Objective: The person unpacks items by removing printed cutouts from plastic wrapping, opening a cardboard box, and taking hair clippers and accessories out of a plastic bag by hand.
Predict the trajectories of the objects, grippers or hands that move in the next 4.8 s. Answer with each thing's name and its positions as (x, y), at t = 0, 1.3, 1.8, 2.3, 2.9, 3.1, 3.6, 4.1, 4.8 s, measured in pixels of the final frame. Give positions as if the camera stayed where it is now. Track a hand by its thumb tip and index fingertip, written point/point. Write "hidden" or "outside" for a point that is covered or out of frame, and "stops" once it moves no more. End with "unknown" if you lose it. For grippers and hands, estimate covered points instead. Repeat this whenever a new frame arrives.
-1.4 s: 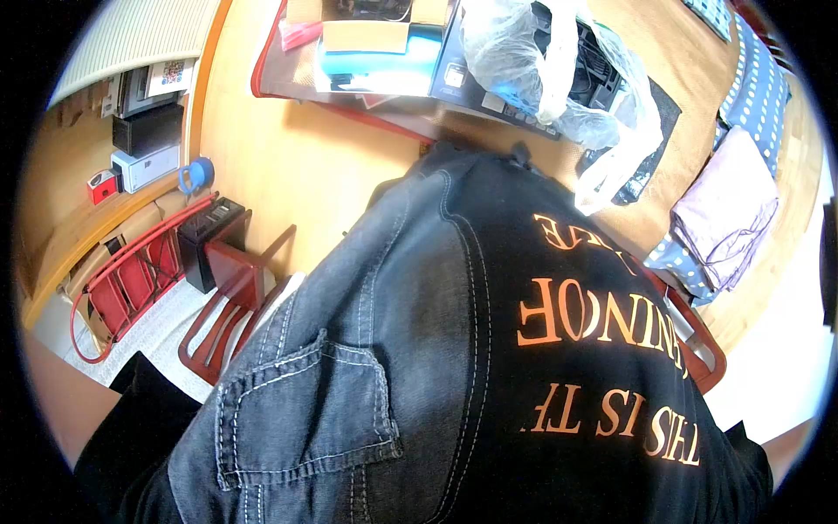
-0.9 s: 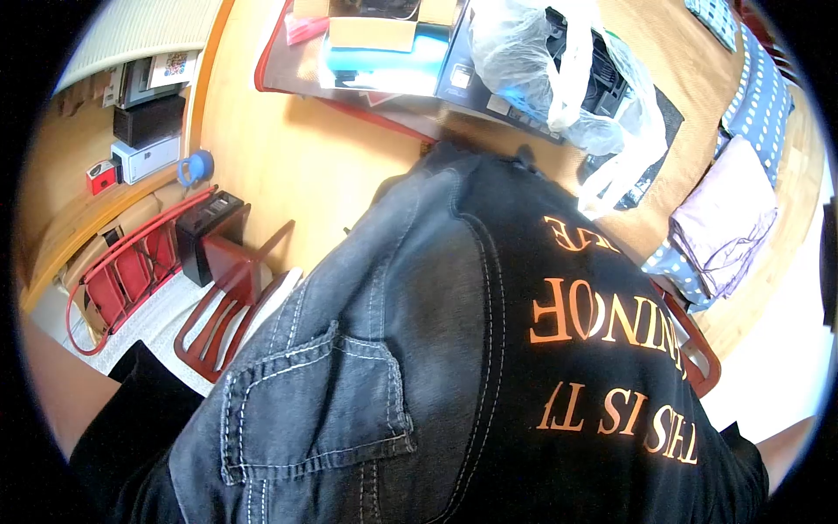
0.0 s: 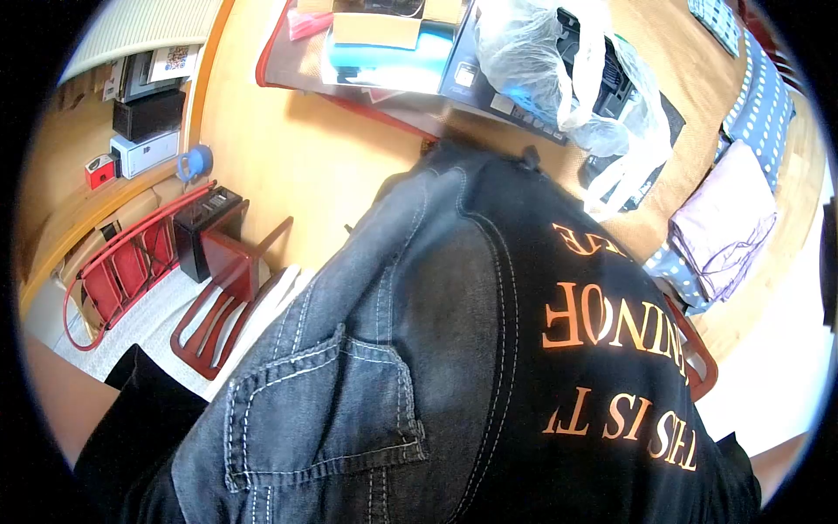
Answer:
black and silver hair clipper: hidden hidden (794, 246) (776, 220) (772, 354) (778, 449) hidden hidden hidden
left hand: (333, 43)/(334, 3) (272, 37)/outside unknown

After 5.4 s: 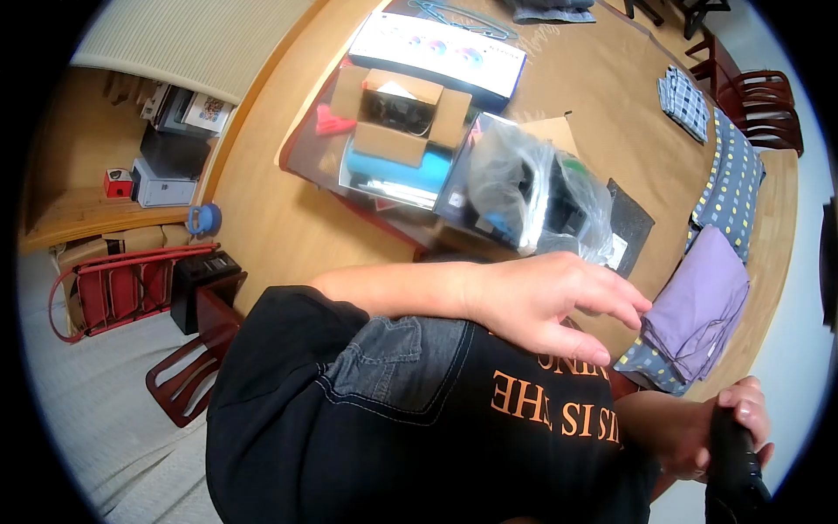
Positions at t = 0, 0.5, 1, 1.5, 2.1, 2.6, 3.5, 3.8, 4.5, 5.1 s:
black and silver hair clipper: (733, 465) (724, 453) (734, 459) (721, 457) (709, 457) (662, 267) (616, 249) (614, 246) (611, 246) (622, 248)
left hand: (596, 364)/(637, 325) (596, 356)/(639, 321) (596, 356)/(639, 318) (599, 356)/(643, 319) (603, 353)/(643, 316) (617, 281)/(639, 225) (608, 252)/(616, 225) (604, 240)/(615, 221) (603, 240)/(613, 228) (608, 243)/(612, 205)
right hand: (701, 466)/(767, 451) (692, 448)/(756, 426) (694, 456)/(756, 431) (681, 456)/(754, 449) (667, 453)/(739, 443) (635, 319)/(641, 265) (617, 278)/(594, 259) (610, 287)/(592, 252) (611, 277)/(588, 262) (623, 278)/(603, 255)

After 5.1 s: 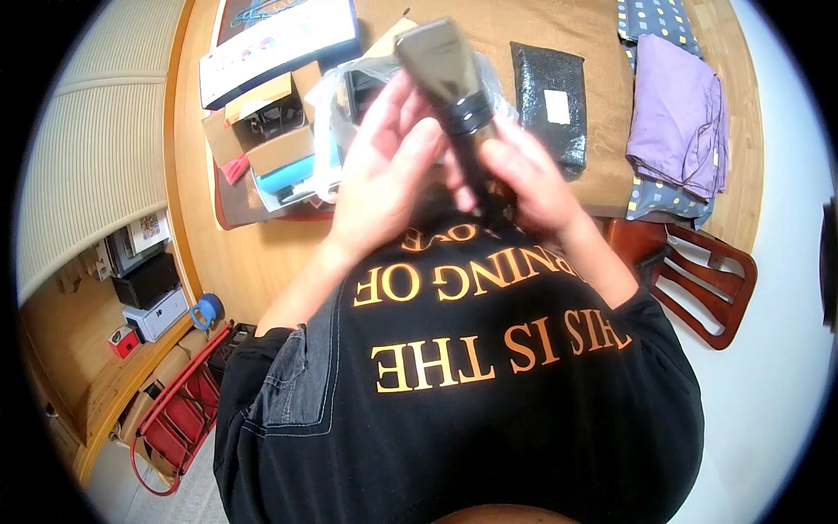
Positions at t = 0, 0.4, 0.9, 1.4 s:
black and silver hair clipper: (462, 111) (574, 65) (429, 101) hidden
left hand: (424, 122)/(423, 73) (386, 177)/(285, 89) (298, 139)/(303, 131) (255, 116)/(310, 58)
right hand: (483, 146)/(450, 134) (523, 111)/(533, 45) (463, 106)/(435, 85) (425, 108)/(412, 91)

